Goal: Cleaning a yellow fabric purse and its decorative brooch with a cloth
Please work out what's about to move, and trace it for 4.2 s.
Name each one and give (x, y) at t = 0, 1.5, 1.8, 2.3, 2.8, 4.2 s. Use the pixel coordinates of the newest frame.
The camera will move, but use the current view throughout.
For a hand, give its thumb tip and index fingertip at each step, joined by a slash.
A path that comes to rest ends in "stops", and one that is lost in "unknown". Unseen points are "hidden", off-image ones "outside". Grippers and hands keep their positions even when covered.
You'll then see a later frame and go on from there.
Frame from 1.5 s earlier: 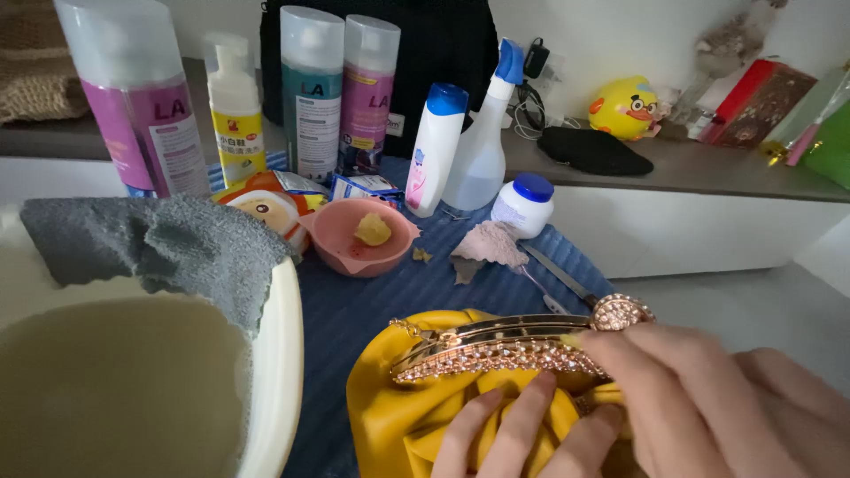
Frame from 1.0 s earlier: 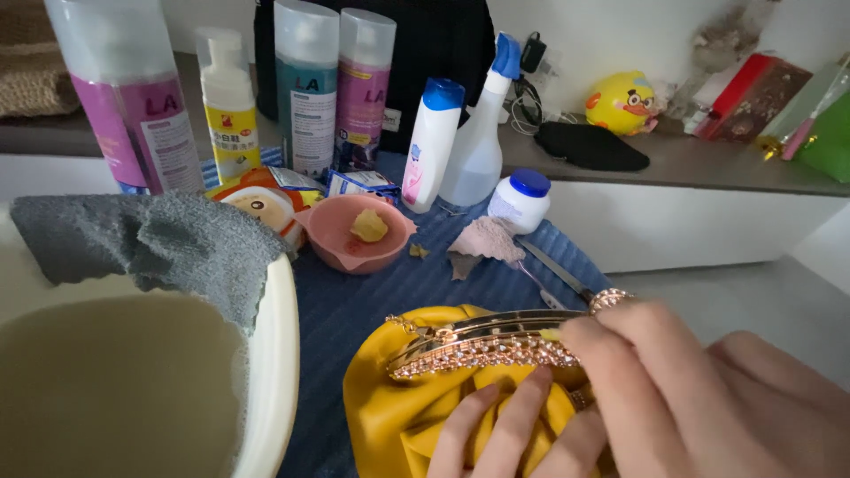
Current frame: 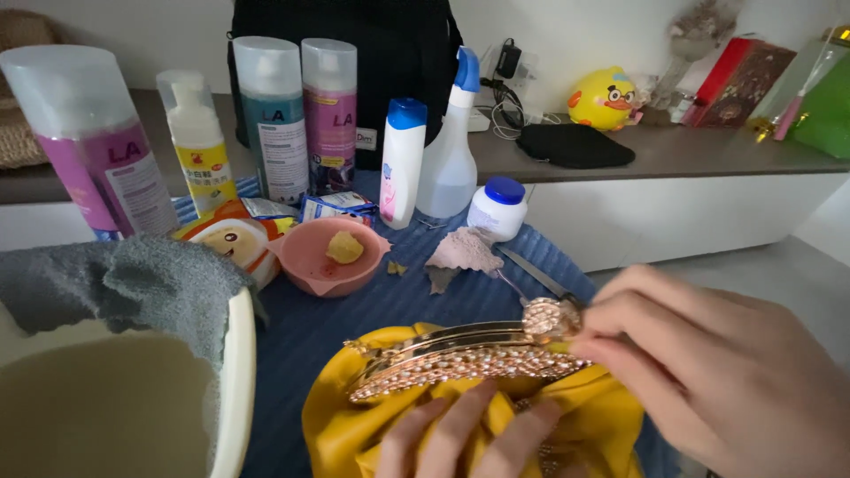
yellow fabric purse with jeweled clasp: (471, 409) (501, 407) (503, 409) (507, 403) (508, 402) (530, 400)
small yellow cleaning scrap: (562, 347) hidden (539, 319) (550, 312) (566, 322) hidden
left hand: (564, 433)/(549, 400) (572, 386)/(577, 363) (563, 381)/(561, 390) (548, 380)/(557, 386) (565, 395)/(554, 390) (564, 399)/(558, 393)
right hand: (584, 347)/(597, 347) (578, 332)/(602, 343) (554, 318)/(562, 331) (567, 316)/(564, 323) (585, 330)/(596, 339) (600, 372)/(601, 370)

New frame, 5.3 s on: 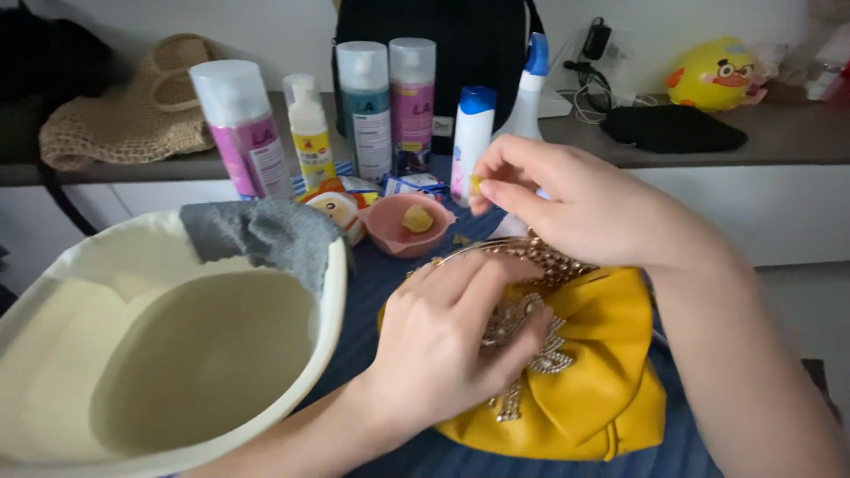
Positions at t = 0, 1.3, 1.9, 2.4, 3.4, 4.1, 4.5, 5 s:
yellow fabric purse with jeweled clasp: (551, 352) (518, 347) (505, 346) (497, 334) (478, 335) stops
small yellow cleaning scrap: (475, 186) (512, 142) (486, 192) (441, 245) (435, 268) (433, 266) (434, 272) (427, 279)
left hand: (546, 307)/(533, 279) (428, 304)/(458, 299) (435, 313)/(437, 306) (430, 262)/(432, 291) (412, 264)/(418, 286) stops
right hand: (488, 188)/(480, 203) (516, 147)/(516, 166) (502, 198)/(481, 203) (449, 249)/(452, 256) (429, 282)/(440, 280) (437, 278)/(449, 274) (436, 278)/(447, 278) (428, 287)/(451, 296)

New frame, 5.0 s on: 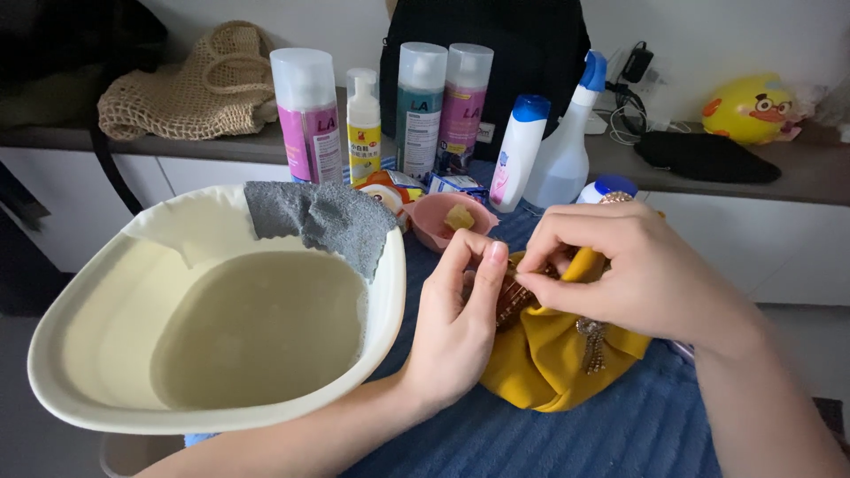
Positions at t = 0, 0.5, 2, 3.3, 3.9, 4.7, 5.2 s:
right hand: (519, 276)/(544, 287) (532, 280)/(554, 289) (528, 275)/(539, 278) (529, 273)/(538, 278) (543, 257)/(548, 265) (533, 272)/(541, 274) (530, 266)/(528, 268)

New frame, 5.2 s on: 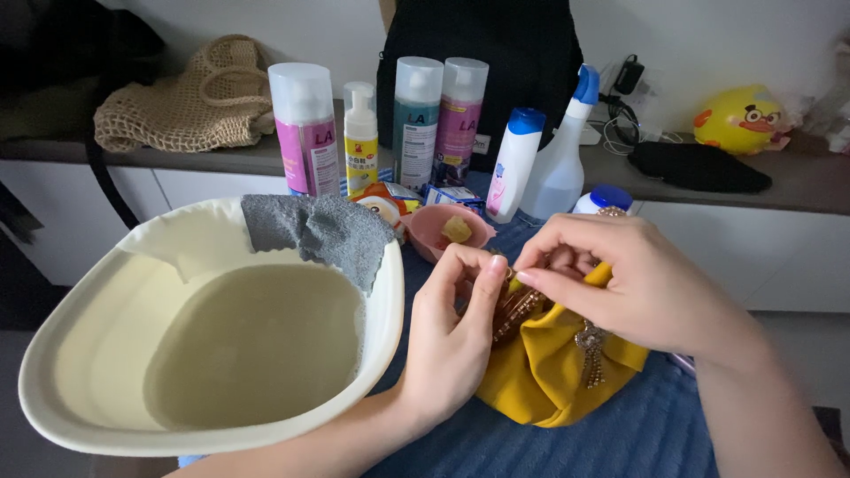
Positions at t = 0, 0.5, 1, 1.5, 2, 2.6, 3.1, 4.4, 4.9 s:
small yellow cleaning scrap: (515, 281) (513, 281) (515, 280) (516, 278) (533, 269) (532, 278) stops
left hand: (498, 263)/(499, 281) (495, 263)/(499, 282) (498, 265)/(496, 283) (496, 264)/(495, 283) (496, 263)/(495, 282) (499, 262)/(498, 281) (495, 261)/(496, 260) (489, 260)/(486, 258) (488, 258)/(487, 256)
right hand: (527, 278)/(525, 280) (525, 276)/(523, 282) (524, 277)/(525, 283) (529, 280)/(534, 284) (523, 278)/(536, 277) (539, 316)/(551, 322) (531, 293)/(534, 296) (536, 283)/(519, 276) (540, 294)/(516, 275)

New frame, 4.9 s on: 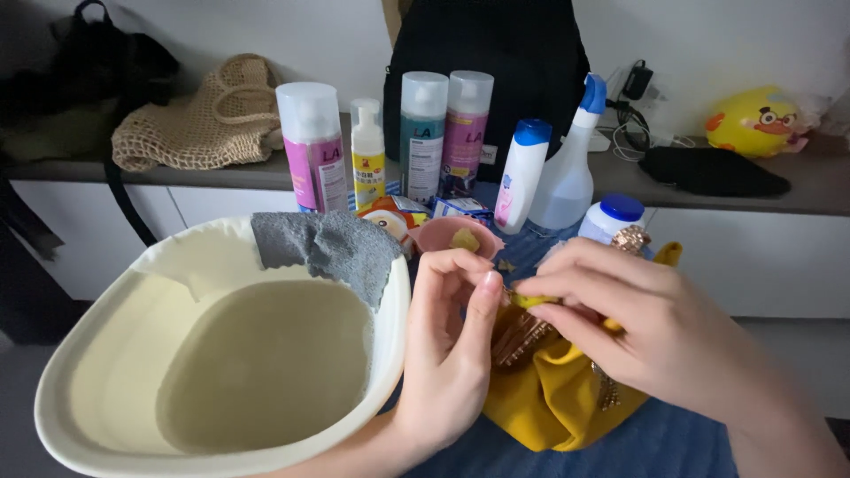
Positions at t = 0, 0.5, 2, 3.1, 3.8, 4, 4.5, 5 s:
small yellow cleaning scrap: (531, 300) (535, 284) (527, 299) (531, 300) (524, 300) (526, 299) (565, 278) (566, 277)
left hand: (489, 279)/(488, 277) (491, 278)/(487, 276) (492, 279)/(490, 279) (496, 282)/(491, 277) (496, 291)/(494, 285) (503, 289)/(502, 282) (516, 297)/(532, 283) (551, 313)/(541, 259)
right hand: (544, 314)/(519, 295) (549, 290)/(555, 289) (533, 303)/(528, 301) (534, 301)/(533, 299) (527, 310)/(524, 299) (530, 305)/(534, 301) (542, 289)/(546, 289) (557, 292)/(558, 286)

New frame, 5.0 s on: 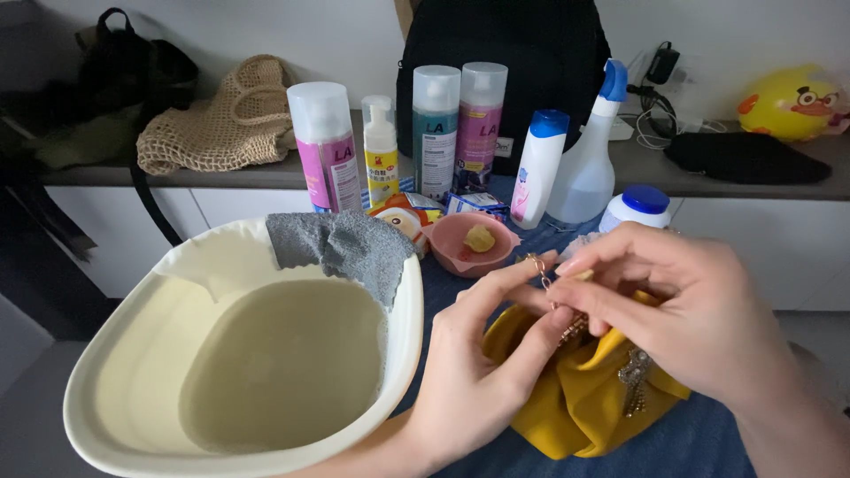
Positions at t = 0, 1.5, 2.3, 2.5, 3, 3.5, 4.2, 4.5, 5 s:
small yellow cleaning scrap: (579, 275) hidden (554, 327) (545, 322) (553, 322) (556, 319) hidden hidden hidden
left hand: (562, 314)/(551, 258) (552, 314)/(551, 253) (550, 315)/(543, 242) (559, 318)/(547, 247) (555, 320)/(549, 248) (564, 333)/(558, 272) (561, 325)/(579, 279) (562, 329)/(563, 277) (552, 326)/(564, 275)
right hand: (570, 291)/(571, 285) (548, 319)/(548, 307) (555, 339)/(550, 320) (549, 328)/(551, 320) (560, 352)/(555, 304) (554, 342)/(551, 309) (562, 314)/(567, 299) (552, 329)/(560, 304) (550, 322)/(568, 292)

